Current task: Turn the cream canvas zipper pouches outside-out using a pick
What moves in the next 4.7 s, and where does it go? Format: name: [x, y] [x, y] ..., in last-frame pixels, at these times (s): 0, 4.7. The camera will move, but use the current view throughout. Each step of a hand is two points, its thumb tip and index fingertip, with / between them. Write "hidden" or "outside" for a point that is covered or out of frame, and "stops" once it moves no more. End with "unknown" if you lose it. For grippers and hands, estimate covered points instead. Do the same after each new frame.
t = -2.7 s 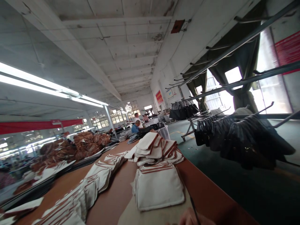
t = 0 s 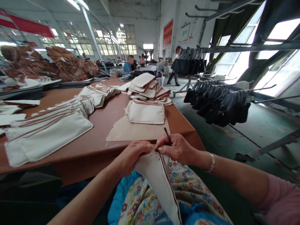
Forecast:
cream canvas zipper pouch: [159, 181] [158, 162]
left hand: [154, 145]/[153, 155] [161, 151]/[158, 153]

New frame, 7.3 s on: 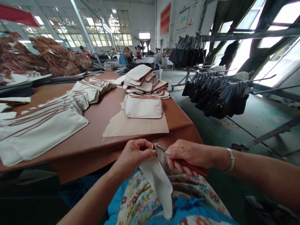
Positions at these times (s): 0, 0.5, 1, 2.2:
red-handled metal pick: [180, 161] [176, 120] [161, 133] [163, 137]
cream canvas zipper pouch: [157, 180] [159, 178] [156, 173] [161, 178]
left hand: [157, 152]/[153, 152] [158, 150]/[156, 153] [152, 147]/[154, 151] [158, 152]/[155, 159]
right hand: [166, 154]/[173, 171] [165, 127]/[162, 128] [156, 147]/[156, 144] [158, 147]/[162, 152]

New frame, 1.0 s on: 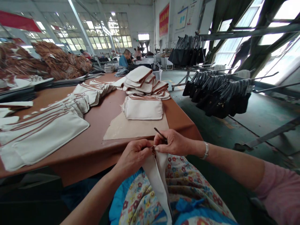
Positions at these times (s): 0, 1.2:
cream canvas zipper pouch: [158, 178] [162, 184]
left hand: [153, 151]/[155, 155] [159, 156]/[156, 163]
right hand: [157, 150]/[158, 147] [159, 151]/[164, 156]

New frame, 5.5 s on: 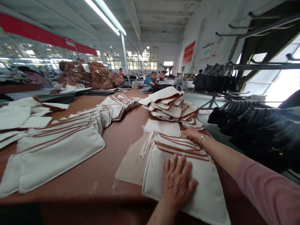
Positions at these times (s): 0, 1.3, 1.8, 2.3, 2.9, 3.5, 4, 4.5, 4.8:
red-handled metal pick: hidden [257, 159] hidden hidden hidden outside outside outside outside
cream canvas zipper pouch: [163, 128] [193, 175] outside hidden hidden hidden hidden hidden hidden
stack of cream canvas pouches: [180, 175] [198, 188] stops
right hand: [180, 131]/[183, 135] [226, 157]/[230, 158] unknown

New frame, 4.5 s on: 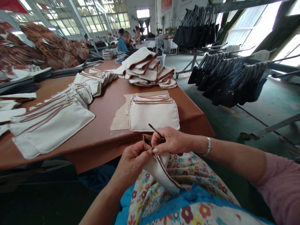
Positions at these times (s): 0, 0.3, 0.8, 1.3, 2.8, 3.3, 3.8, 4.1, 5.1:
red-handled metal pick: [158, 133] [162, 129] [164, 128] [168, 128] hidden [165, 127] [160, 128] [159, 126] hidden
cream canvas zipper pouch: [160, 170] [163, 165] [167, 158] [172, 160] hidden [149, 149] [150, 148] [150, 148] [167, 169]
left hand: [155, 151]/[151, 158] [157, 147]/[153, 154] [163, 139]/[160, 148] [165, 141]/[160, 151] [135, 160]/[130, 164] [149, 143]/[143, 148] [156, 148]/[150, 149] [153, 144]/[151, 145] [158, 135]/[157, 146]
right hand: [154, 155]/[156, 149] [158, 147]/[157, 146] [168, 142]/[165, 145] [165, 142]/[168, 145] unknown

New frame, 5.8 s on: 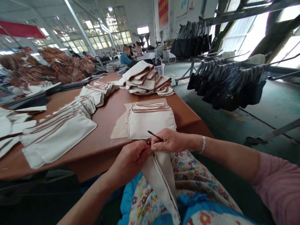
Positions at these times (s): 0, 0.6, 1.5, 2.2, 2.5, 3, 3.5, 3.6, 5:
red-handled metal pick: [157, 137] [162, 137] [163, 137] [170, 158] [177, 159] [171, 153] [163, 137] [163, 138] [168, 138]
cream canvas zipper pouch: [160, 178] [163, 181] [166, 184] [169, 180] [169, 181] [174, 185] [168, 179] [169, 178] [174, 179]
left hand: [152, 150]/[146, 158] [151, 156]/[151, 163] [155, 164]/[154, 164] [158, 156]/[155, 159] [159, 157]/[154, 162] [168, 162]/[165, 167] [155, 153]/[157, 158] [155, 153]/[157, 154] [167, 153]/[163, 165]
right hand: [151, 152]/[156, 153] [155, 153]/[159, 154] [156, 152]/[160, 154] [163, 158]/[181, 169] [160, 155]/[180, 169] [154, 146]/[166, 163] [161, 155]/[160, 152] [161, 152]/[162, 152] [166, 155]/[166, 155]

